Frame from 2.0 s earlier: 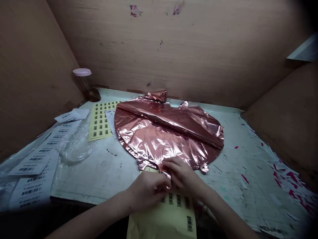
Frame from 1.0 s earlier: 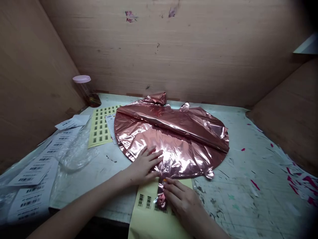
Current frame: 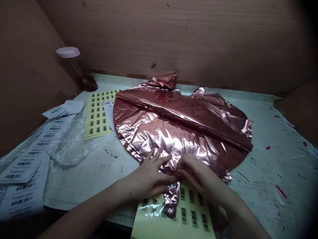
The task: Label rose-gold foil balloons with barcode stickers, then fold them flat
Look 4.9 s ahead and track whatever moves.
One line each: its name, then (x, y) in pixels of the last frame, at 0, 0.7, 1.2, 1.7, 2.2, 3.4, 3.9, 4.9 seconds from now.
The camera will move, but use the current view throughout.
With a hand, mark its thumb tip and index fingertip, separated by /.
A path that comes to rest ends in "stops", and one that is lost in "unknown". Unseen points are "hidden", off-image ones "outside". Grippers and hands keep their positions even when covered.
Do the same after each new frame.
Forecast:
rose-gold foil balloon: (178, 136) (178, 136) (178, 136) (178, 136) (179, 141) (180, 127) stops
small barcode sticker: outside outside outside outside outside outside (174, 165) hidden
left hand: (168, 191)/(177, 181) (168, 189)/(178, 182) (168, 190)/(178, 184) (167, 185)/(181, 185) (180, 168)/(178, 164) (176, 122)/(185, 117) (165, 196)/(168, 185) (167, 218)/(178, 193)
right hand: (180, 167)/(180, 172) (175, 163)/(179, 159) (174, 165)/(174, 161) (207, 227)/(200, 230) outside outside (175, 165)/(175, 156) (194, 158)/(190, 153)

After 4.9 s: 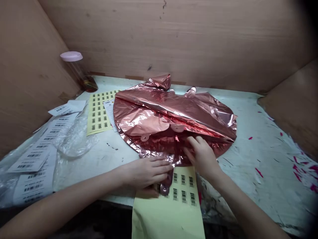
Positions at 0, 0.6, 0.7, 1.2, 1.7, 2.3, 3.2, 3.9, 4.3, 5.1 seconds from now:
rose-gold foil balloon: (171, 121) (171, 121) (171, 121) (173, 135) (173, 134) (174, 134) (174, 132) (175, 130) (173, 116) (174, 114)
rose-gold foil balloon: (170, 147) (171, 170) (170, 174) (173, 167) (170, 168) (172, 161) (173, 159) (174, 147) (173, 123) (173, 138)
small barcode sticker: (193, 199) (193, 199) (193, 199) (193, 199) (193, 199) (193, 199) (190, 199) (181, 178) (169, 147) hidden
left hand: (162, 194)/(172, 175) (169, 179)/(176, 176) (166, 180)/(175, 179) (170, 167)/(174, 167) (166, 168)/(174, 171) (168, 157)/(172, 159) (167, 158)/(174, 155) (172, 142)/(175, 141) (174, 101)/(175, 102) (165, 184)/(173, 180)
right hand: (185, 145)/(182, 141) (186, 189)/(180, 188) (186, 189)/(180, 189) (181, 188)/(180, 190) (182, 189)/(181, 191) (183, 189)/(183, 192) (188, 196)/(189, 204) (184, 182)/(175, 177) (171, 152)/(164, 147) (169, 156)/(164, 150)

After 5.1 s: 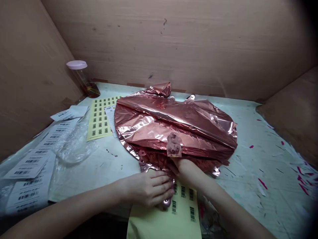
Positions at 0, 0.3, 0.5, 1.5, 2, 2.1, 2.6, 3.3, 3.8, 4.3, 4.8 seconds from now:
rose-gold foil balloon: (166, 161) (170, 150) (173, 150) (174, 121) stops
small barcode sticker: hidden hidden hidden hidden hidden (183, 192) (183, 192) (182, 192) (183, 191) (169, 159) (169, 156)
left hand: (165, 195)/(174, 192) (171, 189)/(172, 188) (173, 181)/(176, 181) (177, 98)/(175, 98) (181, 121)/(187, 121) (175, 165)/(179, 166) (164, 180)/(174, 176) (163, 179)/(173, 175) (163, 179)/(172, 176) (164, 183)/(168, 182) (164, 184)/(169, 181)
right hand: (169, 165)/(164, 159) (176, 152)/(173, 150) (188, 169)/(185, 173) (170, 195)/(161, 195) (186, 188)/(180, 184) (183, 186)/(179, 186) (183, 186)/(181, 188) (183, 186)/(181, 186) (186, 187)/(186, 193) (169, 162)/(168, 159) (171, 160)/(168, 155)

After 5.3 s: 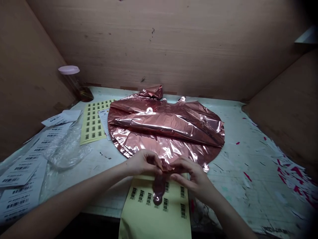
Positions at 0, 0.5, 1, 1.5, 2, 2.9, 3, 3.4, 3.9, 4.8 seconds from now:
rose-gold foil balloon: (165, 147) (168, 122) stops
small barcode sticker: (182, 192) (182, 192) (182, 192) (182, 192) (182, 192) (183, 192) (186, 191) (161, 159) hidden hidden
left hand: (164, 173)/(161, 169) (167, 104)/(166, 102) (171, 102)/(177, 93) (165, 209)/(170, 197) (164, 209)/(169, 202) (172, 231)/(177, 211) (171, 230)/(177, 211) (156, 191)/(165, 184) (160, 190)/(162, 194) (151, 178)/(165, 174)
right hand: (171, 173)/(171, 168) (183, 184)/(178, 186) (184, 182)/(181, 186) (182, 183)/(181, 186) (183, 184)/(182, 187) (184, 186)/(185, 192) (189, 192)/(190, 200) (162, 160)/(161, 156) (161, 160)/(161, 149) (166, 177)/(161, 179)

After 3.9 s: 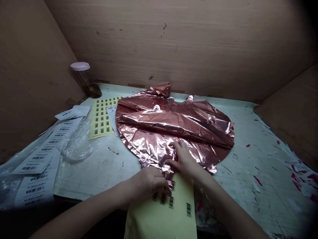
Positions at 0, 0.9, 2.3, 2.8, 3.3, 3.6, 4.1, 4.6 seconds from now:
rose-gold foil balloon: (170, 146) (172, 147) (173, 122) stops
small barcode sticker: hidden hidden (173, 185) (173, 185) (173, 185) (173, 185) (176, 188) (170, 157)
left hand: (167, 188)/(169, 192) (158, 175)/(172, 172) (179, 143)/(183, 139) (166, 175)/(171, 162) (166, 178)/(170, 163) (165, 177)/(171, 162) (166, 177)/(171, 158) (164, 177)/(169, 154)
right hand: (167, 159)/(168, 148) (173, 176)/(168, 177) (179, 184)/(176, 185) (179, 180)/(178, 186) (178, 179)/(178, 184) (178, 181)/(176, 185) (177, 188)/(177, 194) (169, 158)/(171, 154)

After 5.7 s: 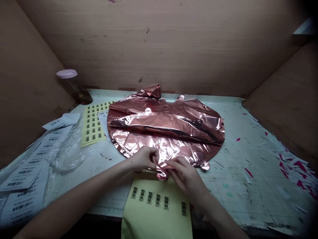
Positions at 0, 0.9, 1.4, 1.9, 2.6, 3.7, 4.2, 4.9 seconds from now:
rose-gold foil balloon: (165, 148) (165, 124) (164, 117) stops
rose-gold foil balloon: hidden (161, 147) (161, 147) (161, 147) (161, 147) (161, 147) (162, 141) (162, 140)
small barcode sticker: (184, 209) (184, 209) (184, 209) (184, 207) (188, 186) hidden hidden hidden
left hand: (162, 172)/(158, 163) (162, 181)/(165, 151) (160, 199)/(169, 184) (169, 212)/(177, 198) (169, 214)/(176, 200) (167, 217)/(171, 202) (155, 176)/(166, 163) (155, 161)/(161, 158)
right hand: (171, 168)/(162, 164) (170, 112)/(170, 113) (180, 122)/(181, 124) (183, 201)/(180, 199) (188, 181)/(188, 187) (165, 168)/(161, 165) (163, 165)/(166, 166) (161, 165)/(169, 161)

